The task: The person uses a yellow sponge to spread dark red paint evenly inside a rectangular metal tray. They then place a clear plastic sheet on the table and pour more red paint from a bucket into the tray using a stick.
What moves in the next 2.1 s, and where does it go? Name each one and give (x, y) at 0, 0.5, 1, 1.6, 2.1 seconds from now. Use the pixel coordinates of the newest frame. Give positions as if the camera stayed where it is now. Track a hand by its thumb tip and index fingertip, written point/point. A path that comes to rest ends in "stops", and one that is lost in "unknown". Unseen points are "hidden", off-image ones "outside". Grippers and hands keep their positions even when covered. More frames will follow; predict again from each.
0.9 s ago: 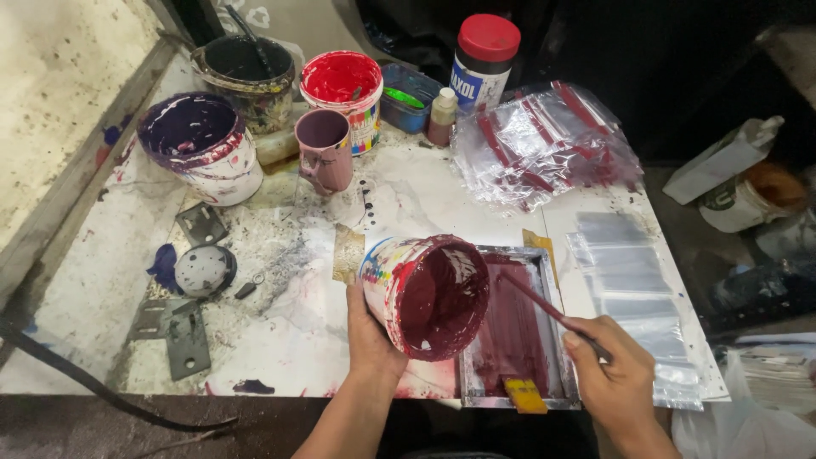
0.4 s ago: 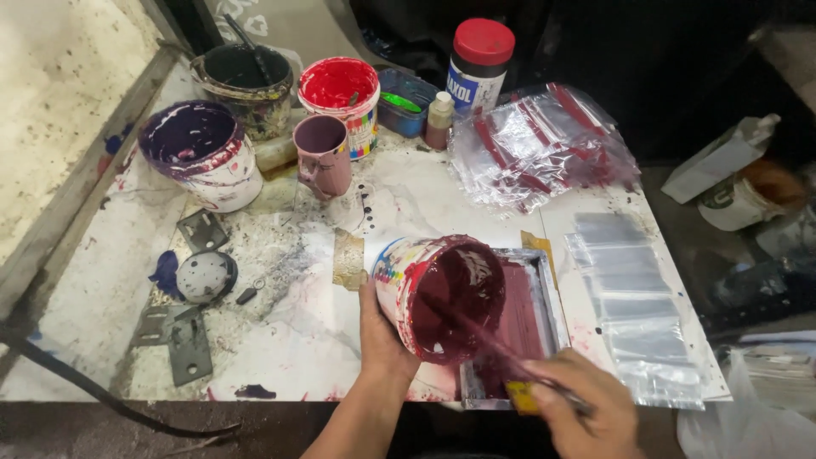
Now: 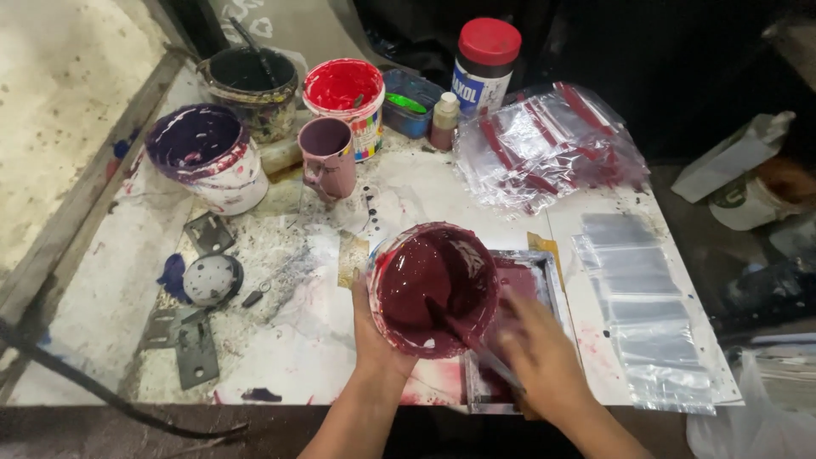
bucket of dark red paint: (431, 291) (432, 176) stops
paint-covered stirring stick: (472, 343) (476, 190) (459, 178) stops
left hand: (357, 272)/(408, 258) (375, 187)/(383, 190) (365, 215)/(360, 206) (515, 409)/(470, 340) (510, 418)/(473, 342)
right hand: (505, 334)/(506, 288) (464, 221)/(466, 209) (497, 236)/(495, 204) (529, 413)/(525, 395) (527, 395)/(525, 395)

